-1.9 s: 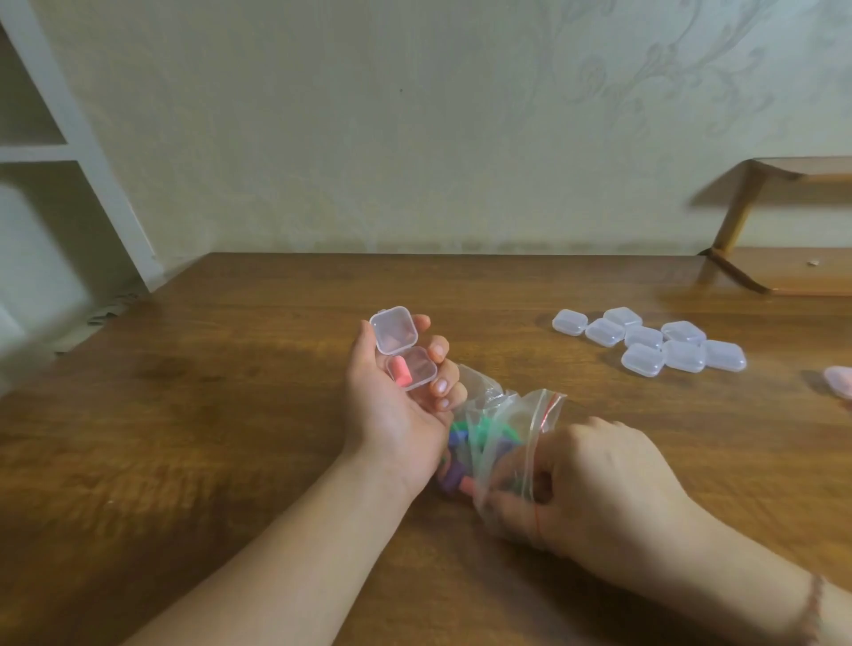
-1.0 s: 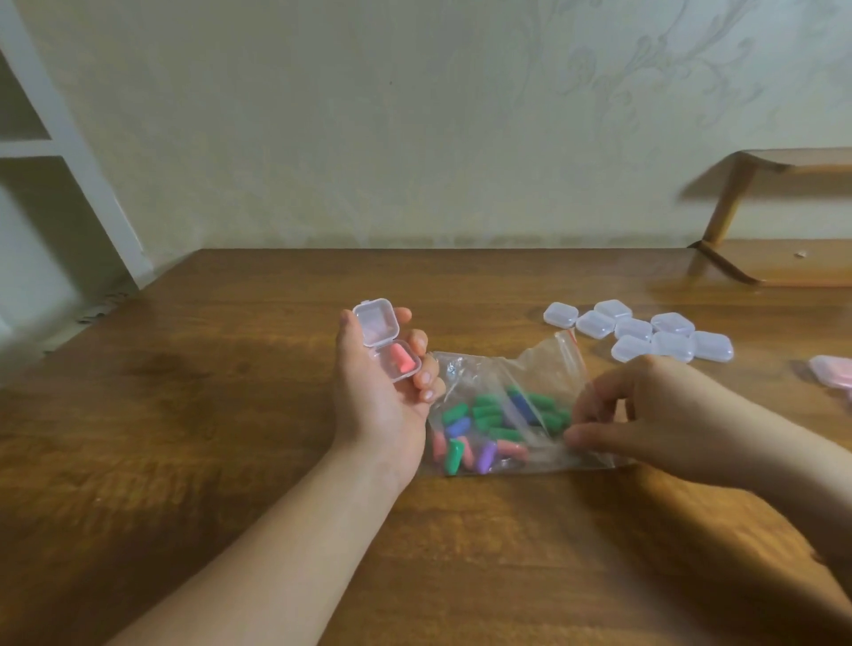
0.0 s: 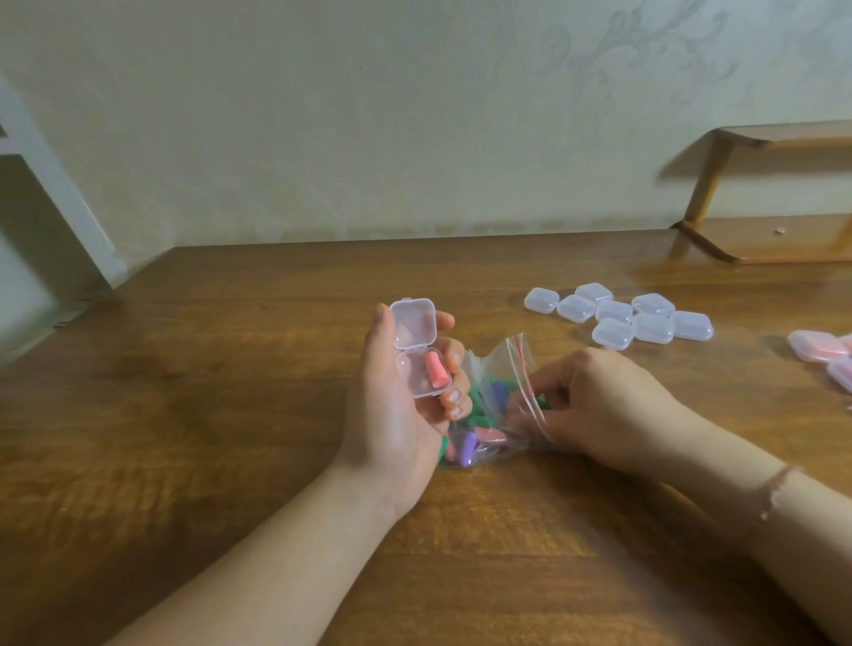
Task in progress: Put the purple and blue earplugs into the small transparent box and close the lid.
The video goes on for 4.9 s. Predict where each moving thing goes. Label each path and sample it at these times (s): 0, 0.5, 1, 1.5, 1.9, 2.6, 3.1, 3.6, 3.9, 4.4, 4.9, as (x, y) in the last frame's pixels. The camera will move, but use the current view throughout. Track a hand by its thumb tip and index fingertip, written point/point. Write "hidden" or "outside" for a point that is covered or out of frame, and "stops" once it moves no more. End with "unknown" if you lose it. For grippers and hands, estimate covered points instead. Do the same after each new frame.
small transparent hinged box: (419, 349) (426, 350) (426, 351) (427, 352) (421, 346) (463, 348) (473, 352) (510, 341) (527, 334) (751, 197) outside
clear zip bag of earplugs: (495, 409) (502, 410) (494, 414) (493, 415) (534, 424) stops
pink foam earplug: (490, 436) hidden hidden hidden (537, 372) (496, 349) (492, 373) (518, 348) (535, 332) (750, 205) hidden
left hand: (393, 305)/(455, 331) (397, 305)/(463, 337) (397, 306)/(462, 337) (400, 307)/(465, 338) (394, 302)/(456, 332) (415, 301)/(502, 326) (443, 310)/(514, 326) (520, 350)/(502, 304) (531, 356)/(519, 309) (707, 363)/(661, 272) outside
right hand: (505, 416)/(507, 419) (490, 450)/(526, 436) (479, 436)/(494, 433) (470, 435)/(498, 434) (543, 385)/(548, 371) (500, 361)/(505, 341) (499, 370)/(487, 346) (520, 354)/(505, 319) (542, 339)/(534, 282) (771, 205)/(735, 172) outside

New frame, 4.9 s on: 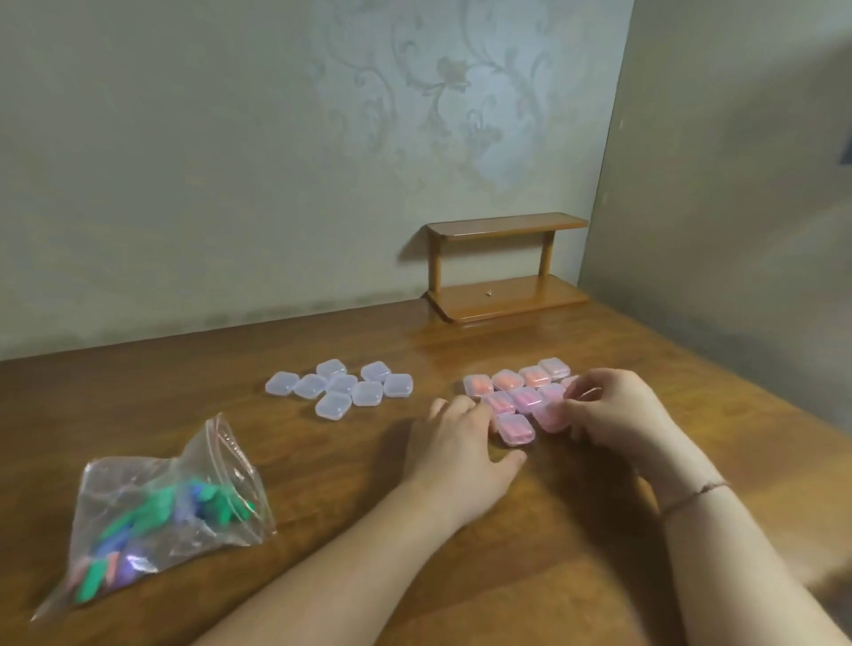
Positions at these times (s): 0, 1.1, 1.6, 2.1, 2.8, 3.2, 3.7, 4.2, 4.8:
small transparent hinged box: (552, 417) (521, 427) hidden hidden hidden hidden hidden hidden hidden
small transparent hinged box: (333, 405) (329, 403) (204, 396) (83, 476) (35, 482) (31, 484) (29, 489) (4, 484) outside
clear zip bag of earplugs: (166, 517) (166, 517) (166, 517) (166, 517) (166, 517) (166, 517) (166, 517) (166, 517) (110, 522)
left hand: (527, 444)/(497, 425) (86, 459)/(88, 446) (64, 434)/(114, 442) (27, 461)/(151, 432) (1, 507)/(118, 447) outside/(117, 451) (38, 513)/(124, 441) (66, 515)/(131, 428) (41, 553)/(53, 513)
right hand: (556, 409)/(564, 410) (307, 408)/(324, 376) (194, 422)/(226, 363) (101, 489)/(102, 450) (128, 467)/(151, 462) (135, 460)/(157, 456) (131, 466)/(153, 463) (187, 379)/(185, 381) (226, 505)/(210, 509)

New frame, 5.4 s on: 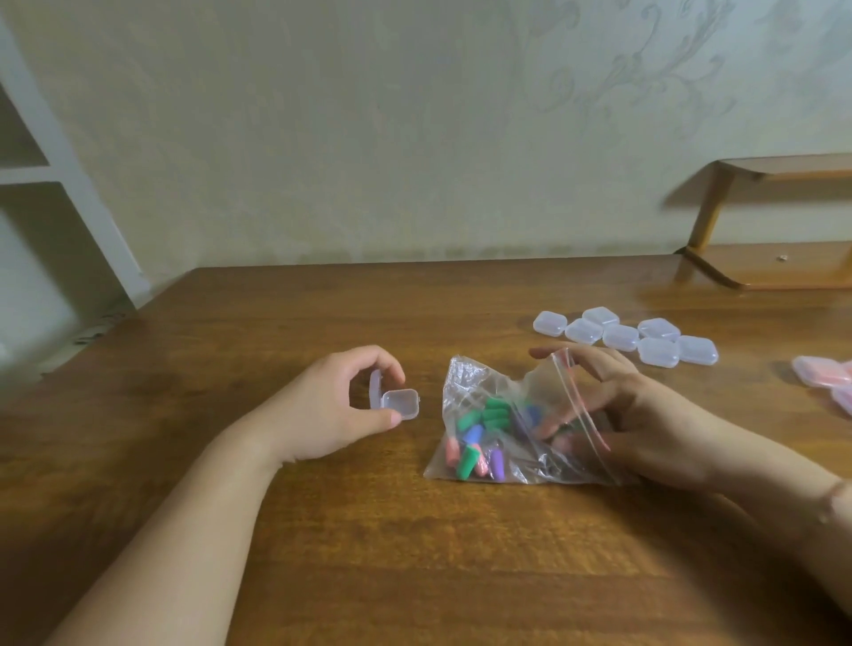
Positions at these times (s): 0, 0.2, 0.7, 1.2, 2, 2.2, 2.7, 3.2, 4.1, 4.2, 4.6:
small transparent hinged box: (394, 400) (372, 398) (372, 398) (372, 398) (372, 398) (372, 398) (372, 398) (419, 474) (417, 476) (417, 469) (445, 481)
clear zip bag of earplugs: (519, 429) (520, 430) (524, 428) (527, 429) (532, 431) (535, 428) (540, 414) (540, 414) (540, 414) (540, 414) (556, 429)
pink foam earplug: hidden hidden hidden hidden hidden hidden (646, 350) (448, 479) (436, 488) (434, 480) (457, 496)
left hand: (402, 415)/(405, 385) (418, 387)/(416, 365) (490, 458)/(464, 454) (501, 472)/(481, 452) (501, 465)/(501, 438) (497, 460)/(493, 443) (383, 435)/(370, 362) (438, 495)/(451, 463) (438, 502)/(450, 458) (438, 496)/(445, 455) (455, 513)/(467, 475)
right hand: (555, 459)/(536, 443) (545, 461)/(535, 442) (522, 453)/(510, 436) (507, 446)/(498, 423) (503, 456)/(504, 443) (520, 439)/(521, 432) (646, 346)/(648, 335) (453, 508)/(459, 489) (556, 372)/(560, 379) (673, 315)/(688, 316) (590, 448)/(576, 425)

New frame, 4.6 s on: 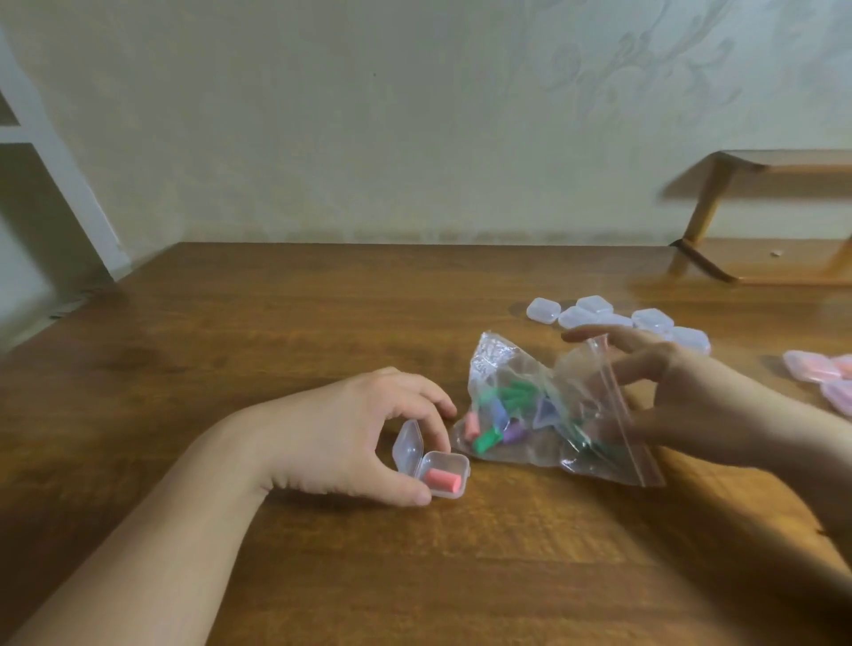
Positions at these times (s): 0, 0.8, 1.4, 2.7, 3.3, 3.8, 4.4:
small transparent hinged box: (433, 465) (446, 474) (449, 476) (456, 471) (421, 417) (483, 438) (488, 458)
clear zip bag of earplugs: (552, 413) (551, 426) (525, 424) (532, 421) (524, 391) stops
pink foam earplug: (443, 481) (453, 487) (459, 487) (466, 486) (429, 430) (491, 451) (490, 474)
pink foam earplug: (471, 425) (471, 425) hidden hidden (629, 351) (516, 408) (501, 458)
left hand: (441, 499)/(454, 460) (450, 509)/(466, 469) (455, 508)/(475, 466) (460, 502)/(480, 455) (435, 450)/(443, 410) (497, 471)/(507, 421) (492, 482)/(513, 454)
right hand: (582, 436)/(568, 412) (534, 456)/(560, 459) (504, 439)/(498, 426) (509, 443)/(505, 419) (615, 353)/(633, 361) (523, 423)/(505, 414) (501, 503)/(498, 462)

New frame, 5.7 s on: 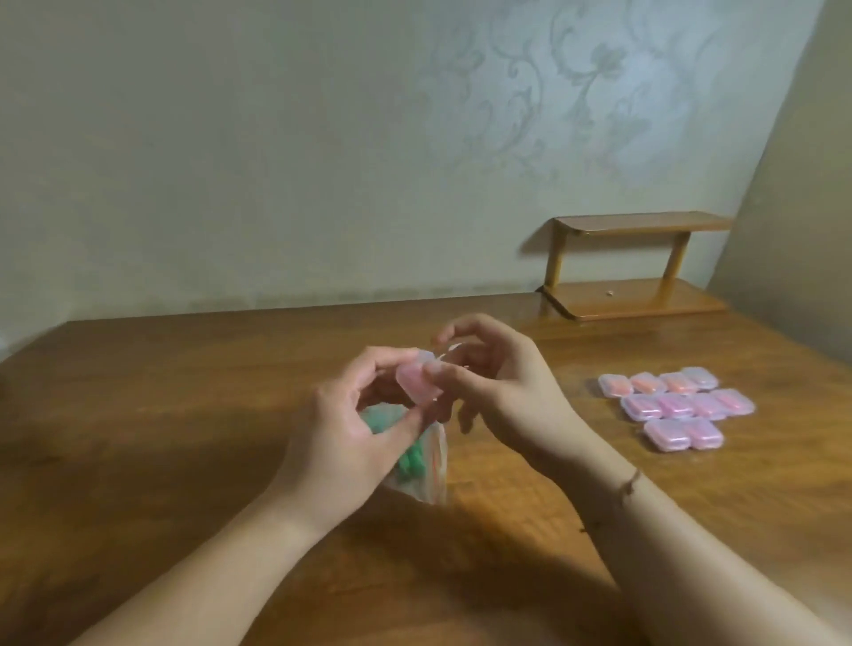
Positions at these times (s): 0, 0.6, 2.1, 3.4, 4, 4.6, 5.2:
small transparent hinged box: (421, 378) (748, 420) hidden hidden hidden hidden hidden
small transparent hinged box: (505, 377) (505, 377) (498, 389) (392, 441) (294, 383) (308, 392) (344, 397)
clear zip bag of earplugs: (413, 456) (413, 456) (413, 456) (413, 456) (385, 440) (369, 442) (391, 451)
purple foam earplug: hidden (385, 459) (385, 459) (385, 459) (385, 459) (404, 427) (427, 388)
left hand: (440, 409)/(424, 347) (758, 473)/(740, 442) (322, 382)/(334, 377) (377, 446)/(418, 448) (291, 370)/(319, 370) (281, 356)/(329, 378) (310, 364)/(371, 386)
right hand: (428, 367)/(437, 347) (750, 402)/(767, 417) (484, 390)/(478, 371) (393, 394)/(392, 392) (404, 454)/(393, 437) (370, 466)/(381, 465) (436, 390)/(421, 380)

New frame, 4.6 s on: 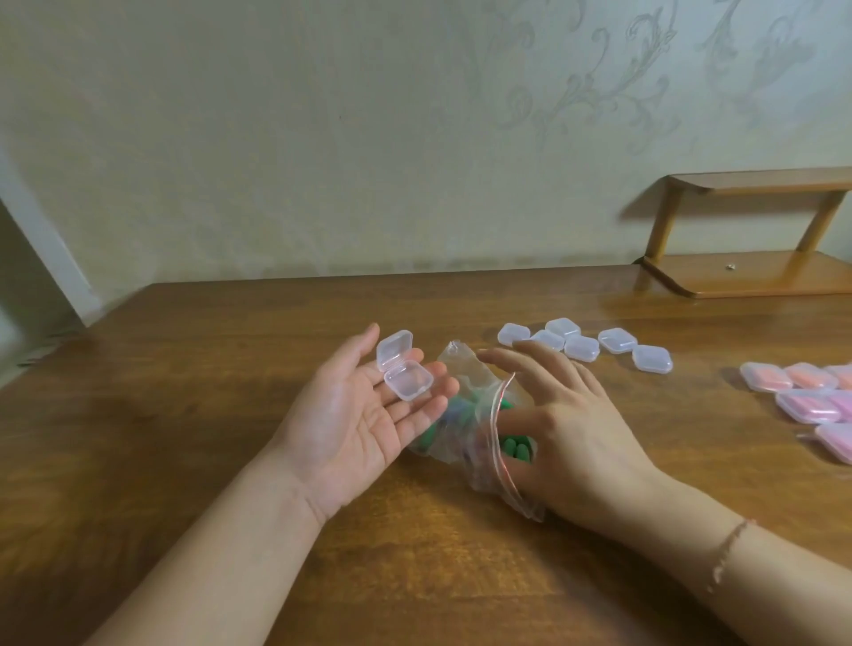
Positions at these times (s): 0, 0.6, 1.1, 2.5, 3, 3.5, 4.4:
small transparent hinged box: (403, 368) (451, 376) (488, 406) (425, 384) (440, 382) (499, 413) (496, 425)
clear zip bag of earplugs: (479, 429) (525, 446) (525, 446) (508, 436) (549, 476) stops
purple foam earplug: (522, 415) (564, 371) (480, 412) (423, 398) (434, 395) (490, 429) (492, 426)
purple foam earplug: hidden hidden hidden hidden (605, 336) (516, 428) (508, 426)
left hand: (381, 325)/(426, 353) (423, 335)/(481, 365) (466, 368)/(529, 394) (407, 359)/(450, 380) (415, 353)/(462, 371) (470, 379)/(527, 393) (506, 430)/(500, 360)
right hand: (479, 457)/(484, 454) (584, 376)/(564, 362) (488, 424)/(483, 422) (496, 429)/(527, 426) (616, 334)/(617, 343) (508, 411)/(514, 400) (509, 446)/(489, 395)

